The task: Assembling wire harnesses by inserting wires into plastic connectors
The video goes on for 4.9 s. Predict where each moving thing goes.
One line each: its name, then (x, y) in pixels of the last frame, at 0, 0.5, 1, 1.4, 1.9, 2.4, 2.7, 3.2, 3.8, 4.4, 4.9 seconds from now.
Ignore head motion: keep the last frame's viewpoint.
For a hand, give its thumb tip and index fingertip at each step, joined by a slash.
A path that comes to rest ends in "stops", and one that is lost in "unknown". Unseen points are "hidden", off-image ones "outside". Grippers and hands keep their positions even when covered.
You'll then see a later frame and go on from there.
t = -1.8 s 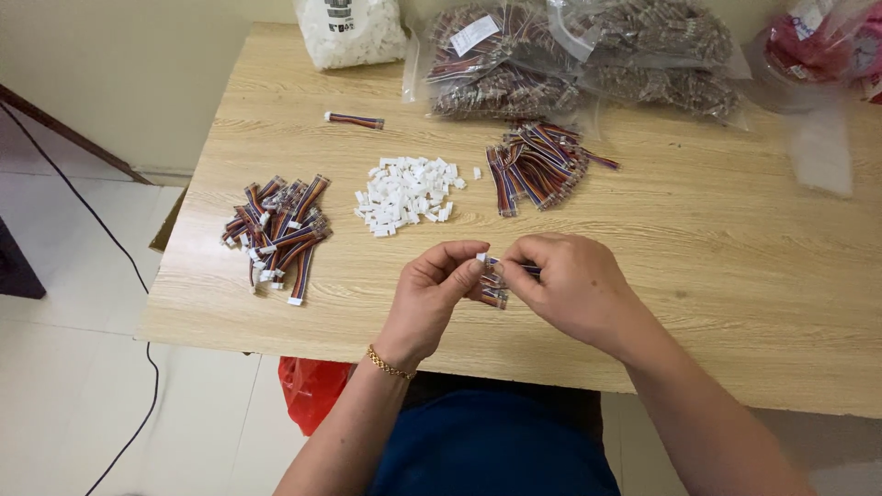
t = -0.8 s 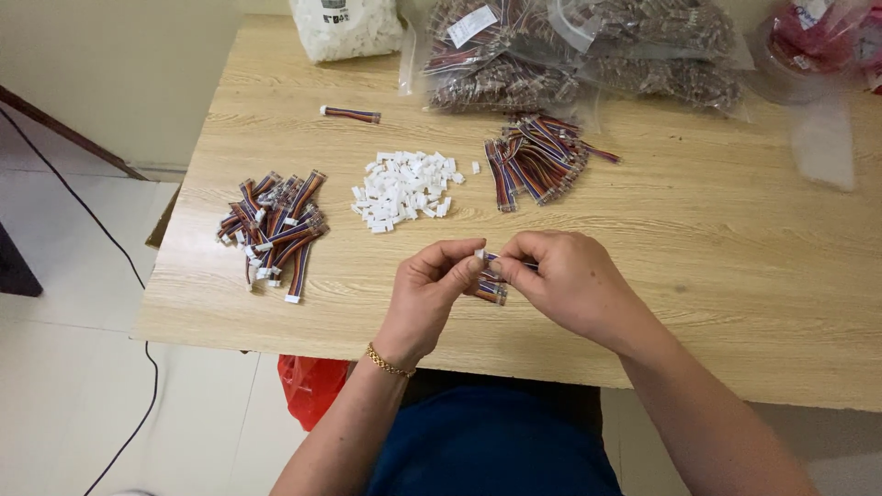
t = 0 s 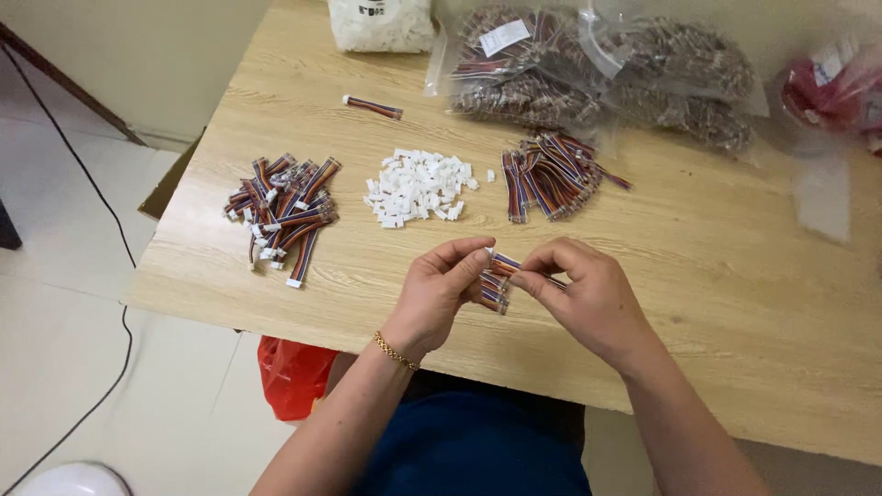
left hand: (494, 252)/(499, 239) (488, 254)/(493, 241) (486, 255)/(492, 242) (491, 257)/(498, 244) (489, 260)/(498, 248) (494, 260)/(503, 248) (485, 260)/(491, 246) (502, 266)/(508, 250) (496, 272)/(498, 255) stops
right hand: (515, 276)/(521, 269) (516, 268)/(526, 268) (514, 269)/(524, 268) (513, 266)/(522, 272) (515, 275)/(525, 280) (517, 274)/(527, 277) (515, 274)/(520, 278) (513, 273)/(511, 284) stops

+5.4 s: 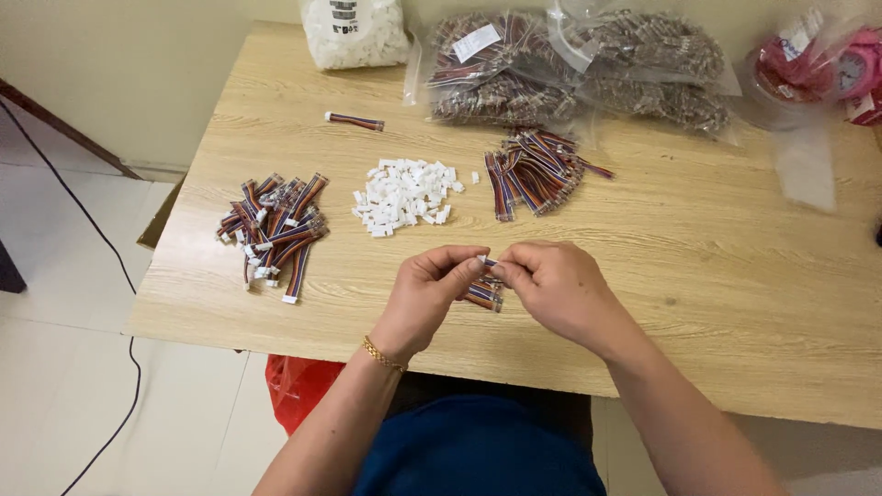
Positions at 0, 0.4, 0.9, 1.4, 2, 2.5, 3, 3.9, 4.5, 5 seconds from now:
multicolored ribbon cable with white connector: (499, 267) (492, 268) (489, 251) (498, 231) (482, 234) (500, 249) (498, 259) (498, 259) (499, 261) (507, 262)
left hand: (490, 263)/(494, 249) (482, 268)/(487, 260) (488, 252)/(493, 242) (492, 253)/(490, 239) (488, 247)/(485, 254) (460, 233)/(464, 227) (463, 243)/(465, 231) (469, 248)/(471, 229) (472, 253)/(477, 238) (477, 258)/(484, 241)
right hand: (503, 266)/(506, 282) (499, 272)/(501, 287) (500, 256)/(496, 266) (513, 243)/(508, 243) (504, 264)/(500, 243) (514, 270)/(511, 248) (504, 264)/(504, 263) (489, 260)/(493, 261) (489, 257)/(493, 262) (496, 262)/(497, 264)

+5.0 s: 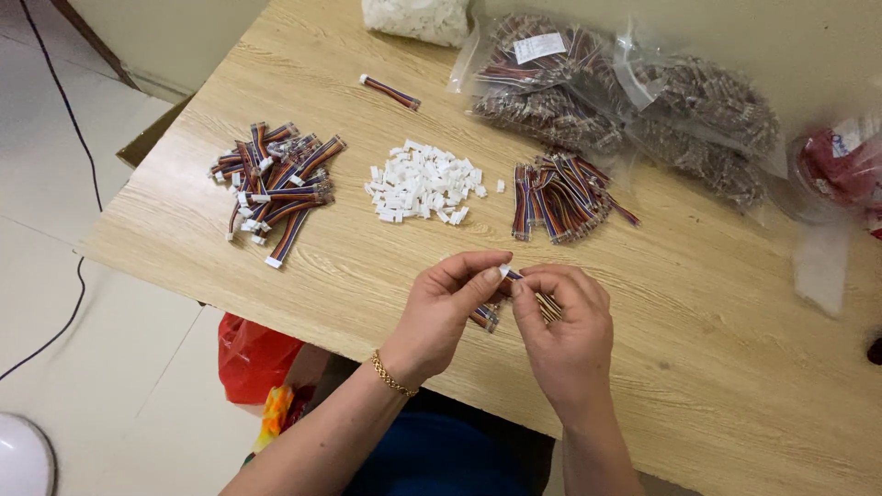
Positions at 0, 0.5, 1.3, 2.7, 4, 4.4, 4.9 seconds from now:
multicolored ribbon cable with white connector: (529, 289) (527, 291) (485, 256) (502, 256) (503, 265) (511, 276) (519, 278)
left hand: (496, 275)/(507, 259) (497, 276)/(506, 261) (502, 267)/(512, 264) (463, 244)/(469, 248) (473, 254)/(474, 256) (497, 273)/(501, 272) (490, 265)/(497, 269)
right hand: (518, 286)/(520, 289) (516, 286)/(517, 291) (523, 291)/(522, 282) (537, 290)/(541, 280) (542, 282)/(560, 262) (503, 280)/(503, 277) (505, 284)/(506, 283)

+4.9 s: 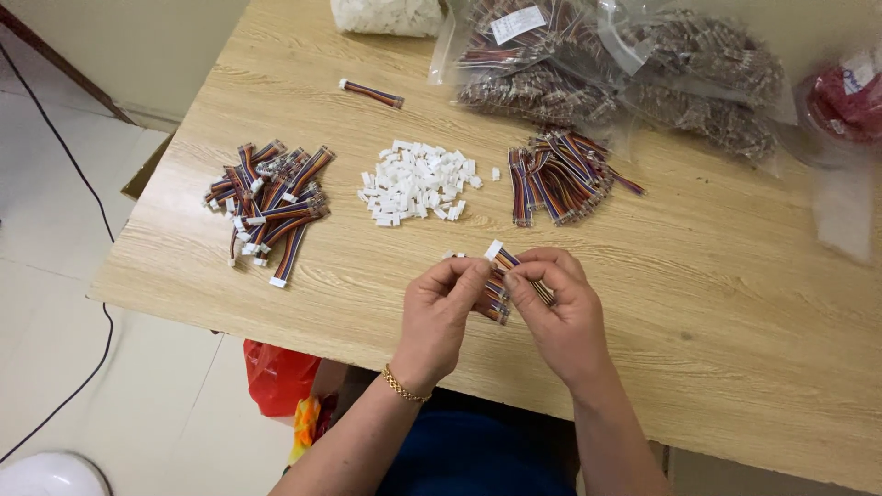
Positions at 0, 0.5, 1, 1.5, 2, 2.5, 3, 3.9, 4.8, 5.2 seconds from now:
multicolored ribbon cable with white connector: (521, 271) (519, 284) (511, 278) (510, 280) (508, 281) (512, 280) (516, 278) (497, 268) (513, 263) (534, 264)
left hand: (489, 261)/(498, 265) (491, 254)/(495, 244) (473, 261)/(482, 250) (476, 269)/(484, 255) (475, 272)/(485, 259) (479, 271)/(486, 259) (479, 272)/(488, 260) (472, 269)/(479, 256) (472, 266)/(476, 250) (466, 269)/(470, 254)
right hand: (508, 279)/(509, 278) (503, 288)/(506, 289) (511, 287)/(507, 286) (505, 290)/(508, 300) (504, 294)/(510, 306) (505, 293)/(508, 304) (503, 289)/(507, 302) (493, 281)/(499, 294) (493, 277)/(497, 282) (491, 277)/(495, 279)

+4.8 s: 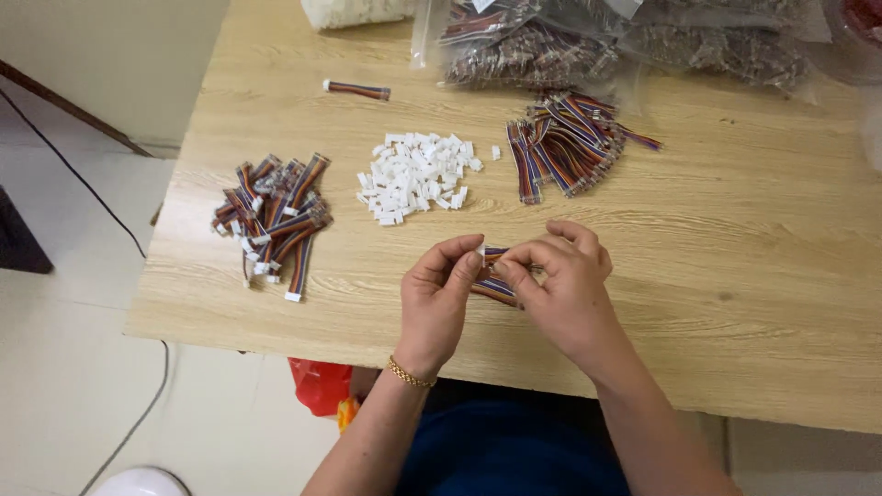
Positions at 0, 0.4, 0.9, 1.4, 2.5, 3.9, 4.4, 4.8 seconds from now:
multicolored ribbon cable with white connector: (503, 258) (498, 258) (500, 262) (500, 264) (515, 275) stops
multicolored ribbon cable with bare terminals: hidden hidden hidden hidden hidden (588, 77) (503, 191) (501, 208)
left hand: (477, 255)/(479, 238) (472, 259)/(474, 243) (475, 264)/(478, 248) (481, 262)/(485, 248) (470, 262)/(464, 234) (483, 250)/(467, 204) (514, 236)/(518, 234) (512, 248)/(524, 251)
right hand: (500, 264)/(505, 268) (498, 264)/(504, 265) (503, 269)/(506, 276) (502, 268)/(509, 275) (516, 209)/(544, 191) (602, 66)/(595, 65) (529, 221)/(515, 211) (528, 242)/(518, 223)

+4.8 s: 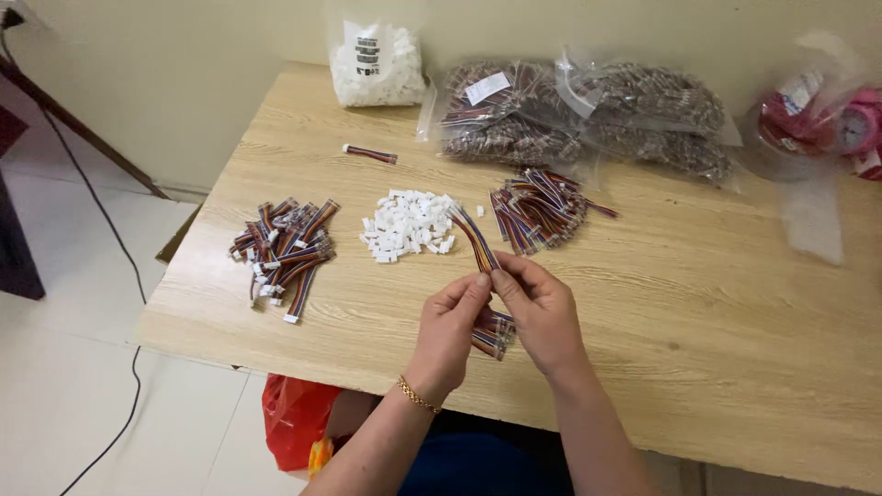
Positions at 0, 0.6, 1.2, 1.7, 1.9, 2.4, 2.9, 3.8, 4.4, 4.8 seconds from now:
multicolored ribbon cable with bare terminals: (478, 245) (477, 260) (454, 278) (442, 286) (444, 292) (461, 299) (480, 304) (473, 312) (493, 301) (476, 312)
left hand: (486, 279)/(496, 284) (490, 285)/(483, 272) (430, 261)/(431, 266) (458, 295)/(463, 289) (462, 297)/(466, 292) (428, 279)/(440, 277) (445, 290)/(439, 253) (461, 318)/(470, 324) (457, 311)/(465, 317) (464, 313)/(467, 317)
right hand: (497, 272)/(491, 259) (492, 286)/(487, 284) (467, 300)/(466, 298) (450, 305)/(448, 300) (458, 315)/(457, 308) (477, 319)/(472, 303) (493, 313)/(489, 282) (499, 304)/(489, 278) (525, 294)/(520, 266) (484, 313)/(481, 302)

